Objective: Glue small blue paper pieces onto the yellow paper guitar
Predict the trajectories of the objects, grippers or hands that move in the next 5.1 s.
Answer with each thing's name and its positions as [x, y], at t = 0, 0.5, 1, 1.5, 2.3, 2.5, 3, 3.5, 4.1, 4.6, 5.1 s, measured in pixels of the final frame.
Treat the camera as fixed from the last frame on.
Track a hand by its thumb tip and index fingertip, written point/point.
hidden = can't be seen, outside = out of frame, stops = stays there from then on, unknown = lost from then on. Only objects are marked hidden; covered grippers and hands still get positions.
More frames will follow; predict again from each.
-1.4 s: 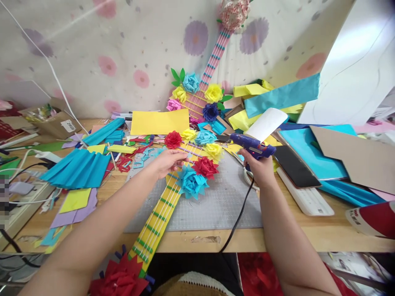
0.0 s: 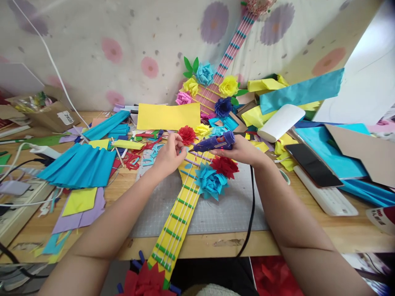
dark blue hot glue gun: [216, 143] [217, 146] [216, 145] [215, 147] [261, 152] [254, 155] [242, 156] stops
small blue paper piece: [186, 150] [186, 152] [187, 152] [186, 151] [188, 167] stops
left hand: [185, 150]/[181, 142] [185, 152]/[181, 146] [185, 153]/[181, 146] [184, 152]/[180, 146] [175, 137]/[165, 134] [167, 136]/[159, 131] [164, 147]/[158, 140] [152, 143]/[146, 136] [165, 156]/[163, 146] [169, 157]/[166, 147] [171, 156]/[167, 146]
right hand: [212, 153]/[210, 148] [211, 155]/[209, 150] [211, 153]/[209, 149] [210, 156]/[207, 151] [251, 154]/[253, 162] [243, 157]/[249, 162] [225, 141]/[234, 125] [170, 162]/[165, 160] [177, 153]/[173, 153] stops

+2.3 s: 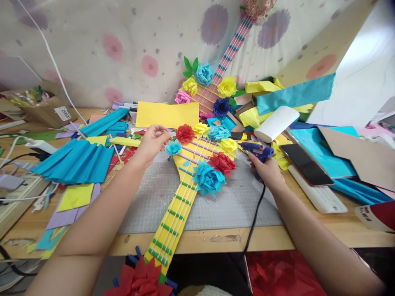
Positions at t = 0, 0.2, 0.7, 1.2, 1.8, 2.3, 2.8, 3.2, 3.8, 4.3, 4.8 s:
dark blue hot glue gun: [257, 150] [251, 153] [239, 151] stops
left hand: [174, 134]/[164, 130] [166, 132]/[159, 127] [163, 144]/[157, 137] [151, 139]/[145, 132] [163, 153]/[162, 143] [167, 154]/[164, 145] [169, 153]/[166, 144] [170, 151]/[166, 143] [167, 146]/[165, 141] [163, 140]/[156, 133] [144, 117]/[147, 115]
right hand: [248, 153]/[250, 161] [240, 155]/[245, 161] [223, 138]/[232, 123] [168, 159]/[163, 157] [175, 151]/[171, 151] [177, 150]/[172, 150] [176, 150]/[173, 151] [176, 150]/[172, 151] [176, 150]/[172, 150] [180, 146]/[175, 146] [229, 132]/[229, 130]

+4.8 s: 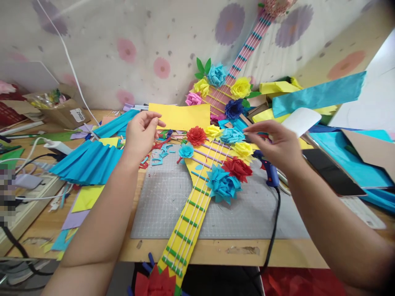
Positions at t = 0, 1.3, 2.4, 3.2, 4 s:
dark blue hot glue gun: [267, 164] [266, 163] [278, 148] stops
left hand: [159, 119]/[161, 117] [195, 159]/[195, 160] [197, 163]/[198, 156] [199, 164]/[199, 161] [198, 161]/[197, 162]
right hand: [248, 135]/[247, 133] [269, 168]/[267, 157] [268, 158]/[269, 157] [265, 156]/[266, 154] [265, 157]/[267, 154]

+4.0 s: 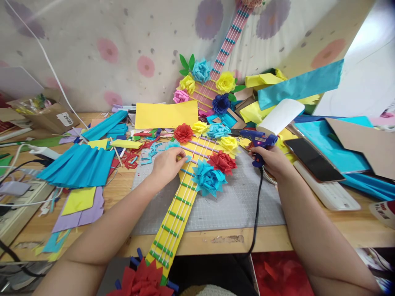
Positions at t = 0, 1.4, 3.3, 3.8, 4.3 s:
dark blue hot glue gun: [259, 141] hidden [251, 147] [252, 148] [254, 150]
left hand: [185, 158]/[184, 159] [189, 155]/[184, 155] [156, 148]/[150, 145] [153, 149]/[151, 147] [159, 145]/[152, 136]

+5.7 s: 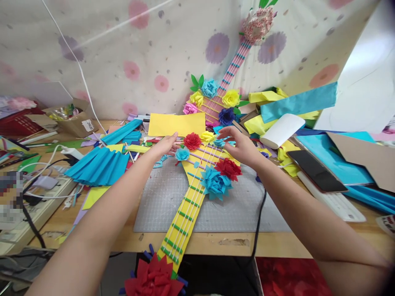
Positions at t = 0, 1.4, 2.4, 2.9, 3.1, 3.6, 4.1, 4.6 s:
dark blue hot glue gun: [262, 158] [262, 158] [260, 159] [273, 167] [273, 167] [273, 167] [273, 167] [261, 161]
small blue paper piece: hidden [196, 163] hidden hidden hidden [205, 162] [206, 165] [201, 162]
left hand: [180, 132]/[179, 142] [196, 164]/[192, 158] [194, 158]/[193, 150] [203, 166]/[197, 142] [205, 167]/[205, 137] [209, 163]/[200, 141] [204, 159]/[205, 161] [203, 159]/[198, 158]
right hand: [227, 146]/[220, 135] [280, 146]/[276, 150] [248, 161]/[257, 156] [257, 149]/[264, 143] [221, 159]/[220, 152] [208, 159]/[213, 152] [209, 161]/[214, 156] [258, 154]/[267, 148]

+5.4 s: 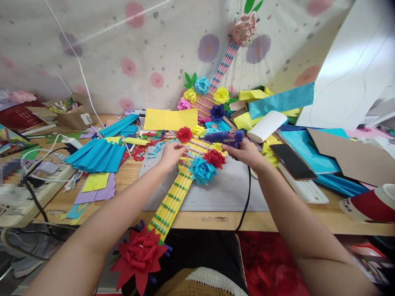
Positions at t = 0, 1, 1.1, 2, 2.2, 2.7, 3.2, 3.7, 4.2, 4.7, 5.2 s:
dark blue hot glue gun: [226, 139] [211, 144] [211, 144] [214, 141] [235, 137] [255, 146] [249, 151] stops
left hand: [190, 148]/[187, 149] [189, 147]/[186, 149] [189, 147]/[186, 149] [190, 148]/[186, 150] [179, 142]/[175, 143] [169, 148]/[163, 147] [165, 148]/[161, 149] [168, 149]/[164, 151] [172, 149]/[168, 149] [164, 135]/[167, 147] [164, 135]/[168, 147]
right hand: [220, 147]/[223, 150] [208, 151]/[210, 150] unknown

